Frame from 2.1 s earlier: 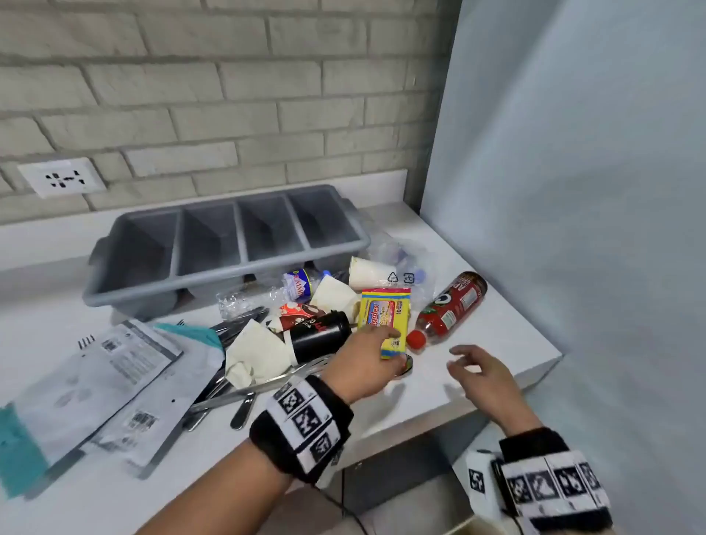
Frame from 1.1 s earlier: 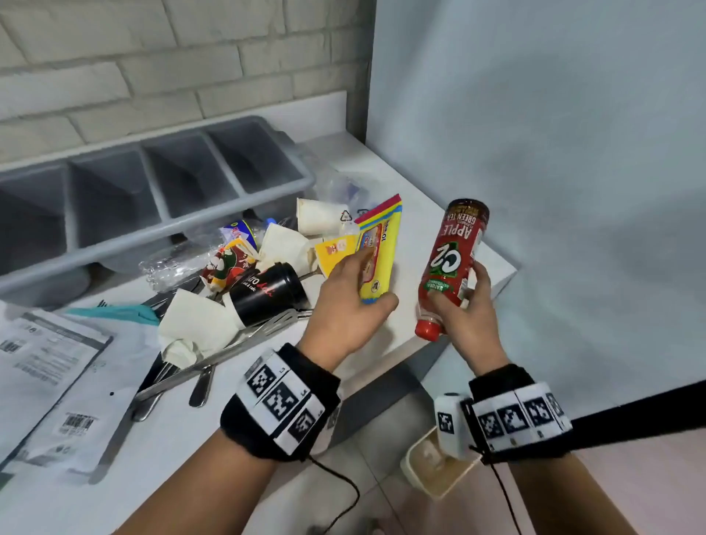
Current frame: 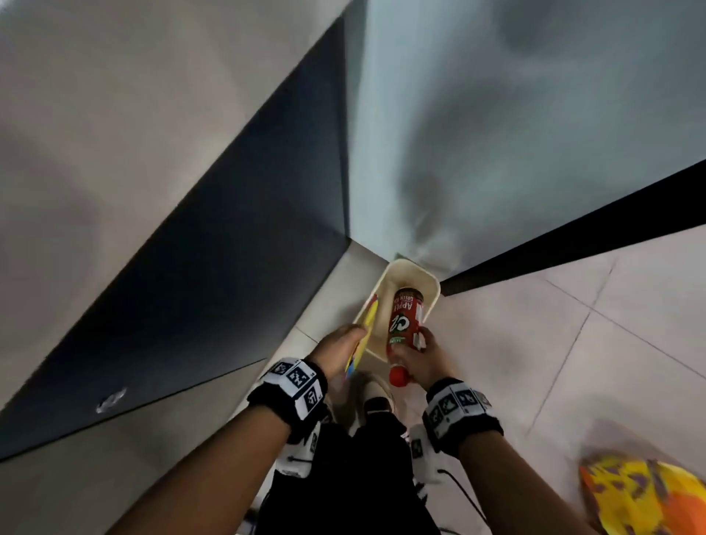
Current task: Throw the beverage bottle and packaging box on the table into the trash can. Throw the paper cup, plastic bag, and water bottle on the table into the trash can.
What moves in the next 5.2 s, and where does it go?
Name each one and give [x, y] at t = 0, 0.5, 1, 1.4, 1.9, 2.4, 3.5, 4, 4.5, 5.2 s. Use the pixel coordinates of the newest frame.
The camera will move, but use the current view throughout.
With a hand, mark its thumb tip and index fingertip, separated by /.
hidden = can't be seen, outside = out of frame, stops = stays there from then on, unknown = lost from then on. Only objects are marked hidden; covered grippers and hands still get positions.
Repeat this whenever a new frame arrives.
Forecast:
flat yellow packaging box: [363, 334] [379, 298] hidden hidden hidden hidden hidden [382, 293] hidden hidden
red C2 tea bottle: [404, 329] [389, 304] stops
black paper cup: outside outside outside outside outside outside [379, 338] [381, 327] stops
small yellow packet: outside outside outside outside outside outside [479, 340] [419, 319] [402, 323] [402, 323]
left hand: [366, 330]/[370, 340] [380, 315]/[375, 308] [360, 309]/[365, 282] unknown
right hand: [399, 353]/[416, 329] [404, 323]/[411, 314] [397, 317]/[389, 300] unknown

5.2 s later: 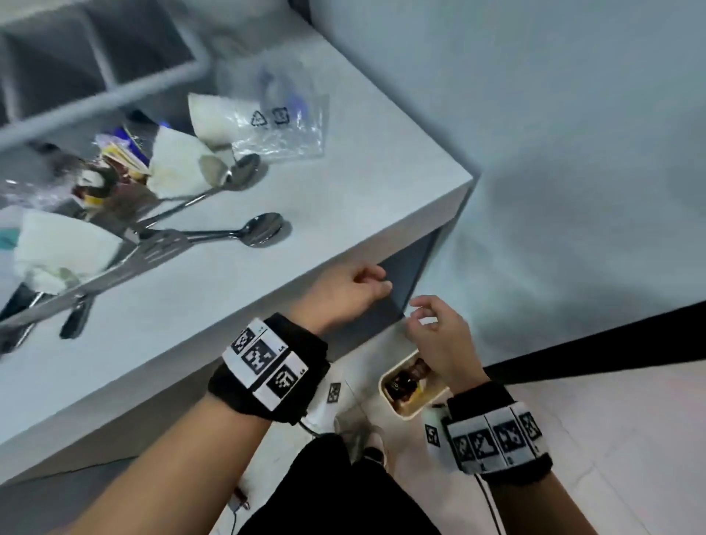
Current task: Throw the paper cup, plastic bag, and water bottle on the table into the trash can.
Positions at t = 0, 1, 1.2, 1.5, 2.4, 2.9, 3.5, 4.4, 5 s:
crushed white paper cup: [182, 164] hidden hidden hidden [407, 304] [407, 363] [408, 378] [399, 390] [399, 390]
clear plastic bag: [278, 114] [280, 122] [279, 110] [300, 115] [510, 313] [437, 373] [431, 380] hidden hidden
white paper cup: [221, 119] [221, 119] [221, 119] [221, 119] [221, 119] [221, 119] [221, 119] [221, 119] [250, 115]
left hand: [386, 278]/[386, 271] [209, 168]/[189, 146] [197, 157]/[192, 145] [171, 136]/[179, 142] [392, 327]/[412, 287] [396, 368]/[412, 355] [402, 379]/[407, 372] [321, 169]/[325, 167] [238, 120]/[241, 95]
right hand: [404, 314]/[403, 303] [292, 119]/[322, 112] [301, 116]/[306, 117] [329, 120]/[329, 113] [519, 360]/[526, 358] [447, 396]/[445, 394] [430, 392]/[434, 389] [385, 196]/[375, 188] [286, 74]/[282, 60]

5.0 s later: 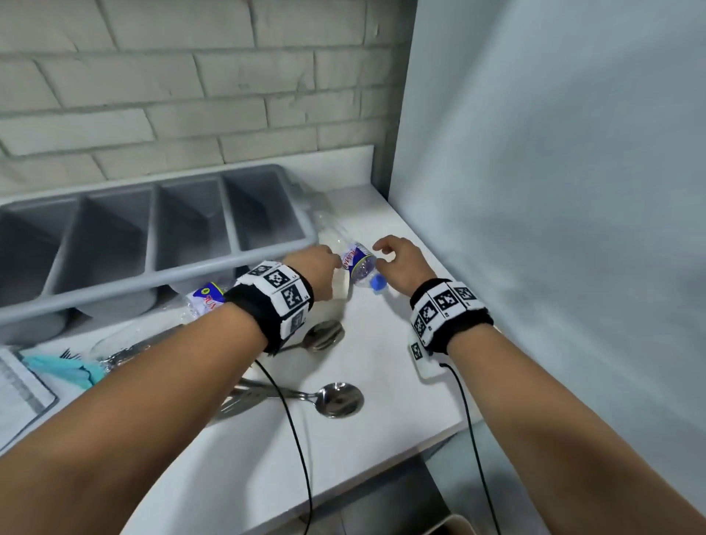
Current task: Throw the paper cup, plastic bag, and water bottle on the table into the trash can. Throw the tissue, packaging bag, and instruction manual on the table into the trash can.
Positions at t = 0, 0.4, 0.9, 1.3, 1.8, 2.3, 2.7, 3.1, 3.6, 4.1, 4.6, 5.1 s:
white paper cup: [338, 283] [336, 287] [444, 338] outside outside outside outside stops
clear water bottle with blue cap: [347, 252] [347, 251] [470, 323] [544, 534] outside outside outside stops
flattened white paper cup: [157, 375] [157, 375] [157, 375] [157, 375] [157, 375] [157, 375] [157, 375] [157, 375] [157, 375] [188, 374] [184, 367] [209, 357]
red snack wrapper: [212, 323] [212, 323] [212, 323] [212, 323] [212, 323] [212, 323] [212, 323] [212, 323] [212, 323] [234, 325] [234, 315] [292, 305]
left hand: [331, 293]/[335, 268] [318, 284]/[328, 265] [464, 349]/[451, 318] outside/[520, 512] outside outside outside outside/[459, 526] [317, 463]/[321, 437] [161, 403]/[131, 355] [147, 404]/[131, 350] [188, 378]/[175, 349]
right hand: [378, 260]/[375, 247] [355, 274]/[362, 243] [489, 365]/[503, 332] outside outside outside outside outside [381, 477]/[368, 461] [240, 343]/[236, 326] [241, 316]/[230, 300] [291, 334]/[291, 318]

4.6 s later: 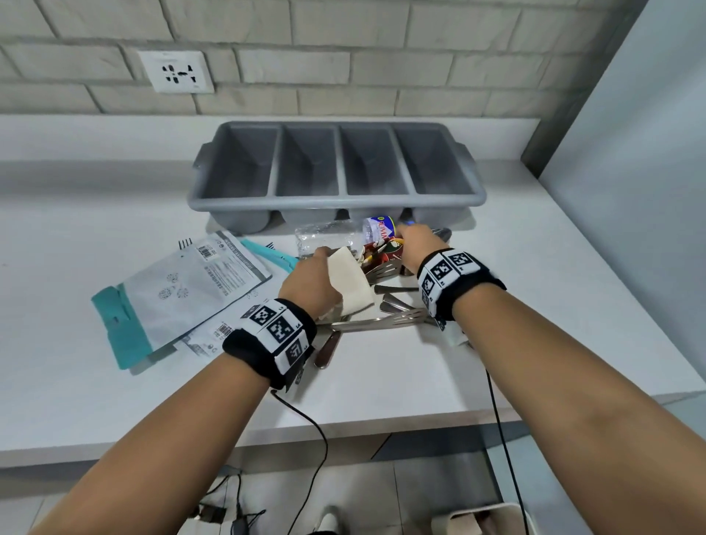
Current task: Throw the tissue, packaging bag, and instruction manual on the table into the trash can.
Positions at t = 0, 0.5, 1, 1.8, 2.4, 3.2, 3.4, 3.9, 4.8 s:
flattened white paper cup: [347, 281] [400, 273] [611, 502] [505, 530] outside hidden hidden hidden hidden
red snack wrapper: [382, 253] [459, 250] [646, 506] outside outside stops
clear water bottle with blue cap: [353, 235] [353, 235] [353, 235] [353, 235] [353, 235] [353, 235] [353, 235] [339, 237] [342, 213]
white and teal pouch: [180, 295] [180, 295] [180, 295] [180, 295] [180, 295] [180, 295] [180, 295] [188, 283] [185, 239]
left hand: [338, 297]/[327, 253] [404, 277]/[385, 254] [613, 513]/[597, 466] outside/[511, 520] [518, 526]/[519, 517] [548, 404]/[543, 388] [442, 342]/[440, 327] [221, 313]/[205, 267] [172, 255]/[210, 228]
right hand: [411, 249]/[399, 235] [482, 268]/[478, 256] outside outside outside [582, 416]/[567, 401] [497, 344]/[485, 331] [371, 245]/[358, 221] [364, 240]/[373, 195]

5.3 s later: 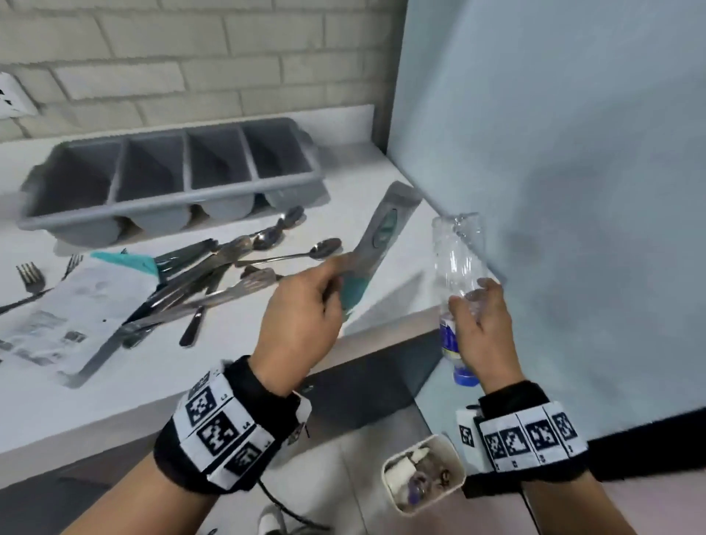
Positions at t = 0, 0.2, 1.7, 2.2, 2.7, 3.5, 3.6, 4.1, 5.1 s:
clear water bottle with blue cap: [460, 292] [505, 372] [433, 465] [431, 476] [427, 485] stops
white and teal pouch: [375, 248] [457, 331] [434, 446] [433, 445] [416, 468] stops
left hand: [333, 288]/[358, 263] [428, 337]/[437, 330] [424, 454]/[424, 451] [429, 451]/[430, 440] unknown
right hand: [452, 296]/[469, 276] [505, 364]/[521, 350] [427, 465]/[444, 466] [429, 489]/[436, 487] unknown

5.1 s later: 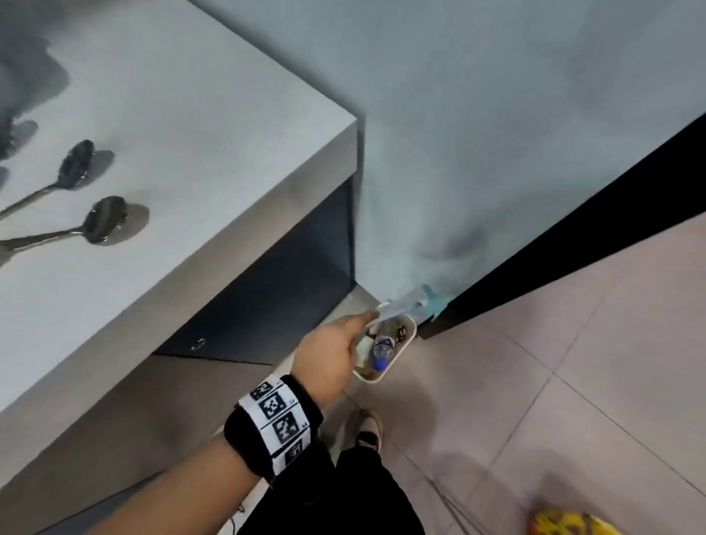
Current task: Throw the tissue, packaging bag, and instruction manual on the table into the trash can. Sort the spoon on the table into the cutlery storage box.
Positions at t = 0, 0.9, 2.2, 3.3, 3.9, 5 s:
pair of steel spoons: [75, 202] [75, 202] [75, 202] [71, 187] [49, 166] outside

